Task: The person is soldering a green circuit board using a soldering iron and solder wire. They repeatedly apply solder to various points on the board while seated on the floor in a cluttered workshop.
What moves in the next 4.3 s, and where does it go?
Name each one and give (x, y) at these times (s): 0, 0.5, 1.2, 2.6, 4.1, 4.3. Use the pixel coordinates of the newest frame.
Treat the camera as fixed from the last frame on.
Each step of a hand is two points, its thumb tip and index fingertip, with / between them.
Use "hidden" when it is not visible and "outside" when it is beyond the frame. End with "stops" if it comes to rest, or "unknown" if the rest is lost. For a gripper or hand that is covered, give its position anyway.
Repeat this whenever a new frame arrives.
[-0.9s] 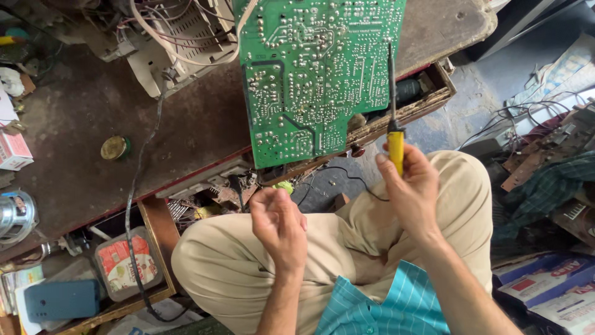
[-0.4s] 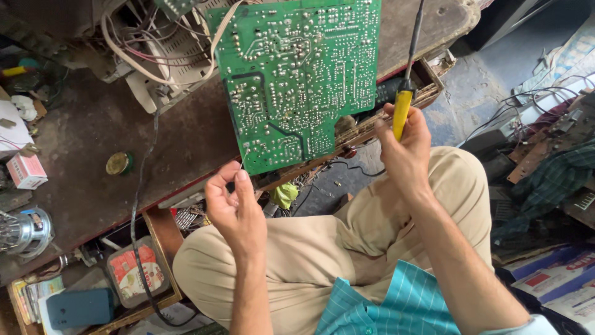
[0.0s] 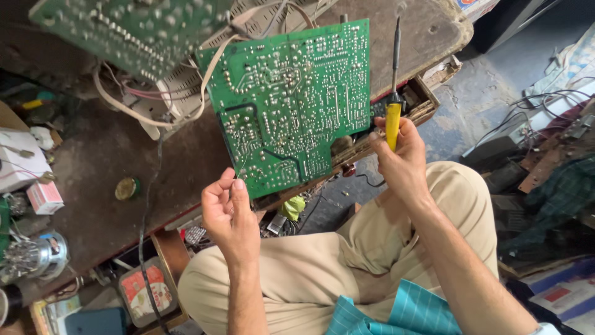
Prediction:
yellow-handled soldering iron: (394, 96) (404, 97) (422, 105) (415, 107) (373, 126) (363, 133)
large green circuit board: (290, 104) (293, 119) (306, 115) (307, 117) (312, 124) (312, 124)
short piece of solder wire: (241, 169) hidden hidden (255, 170) (225, 107) (231, 122)
left hand: (239, 184)/(234, 182) (241, 208)/(236, 205) (257, 215)/(255, 212) (250, 186)/(244, 180) (225, 116)/(215, 117) (226, 132)/(218, 135)
right hand: (373, 134)/(380, 122) (381, 139)/(384, 125) (392, 146)/(396, 129) (389, 145)/(393, 131) (379, 164)/(392, 139) (373, 169)/(385, 145)

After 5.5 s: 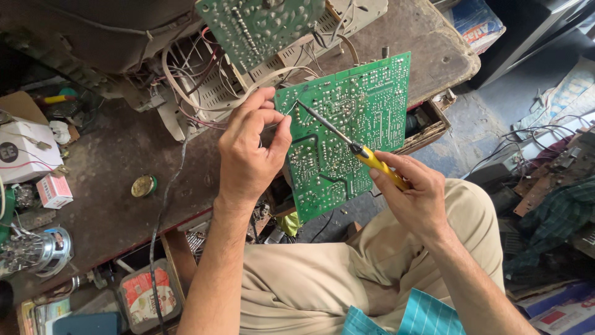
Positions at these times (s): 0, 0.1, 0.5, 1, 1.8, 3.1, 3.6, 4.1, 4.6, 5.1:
left hand: (287, 119)/(276, 118) (288, 119)/(277, 118) (281, 113)/(270, 113) (271, 98)/(260, 89) (270, 87)/(263, 74) (270, 89)/(261, 74) (270, 88)/(261, 74) (269, 89)/(261, 74) (267, 92)/(259, 79) (262, 93)/(255, 80)
right hand: (374, 172)/(378, 153) (374, 172)/(378, 153) (375, 171)/(379, 152) (372, 172)/(376, 153) (370, 171)/(373, 151) (366, 172)/(369, 155) (371, 172)/(374, 153) (367, 171)/(369, 152) stops

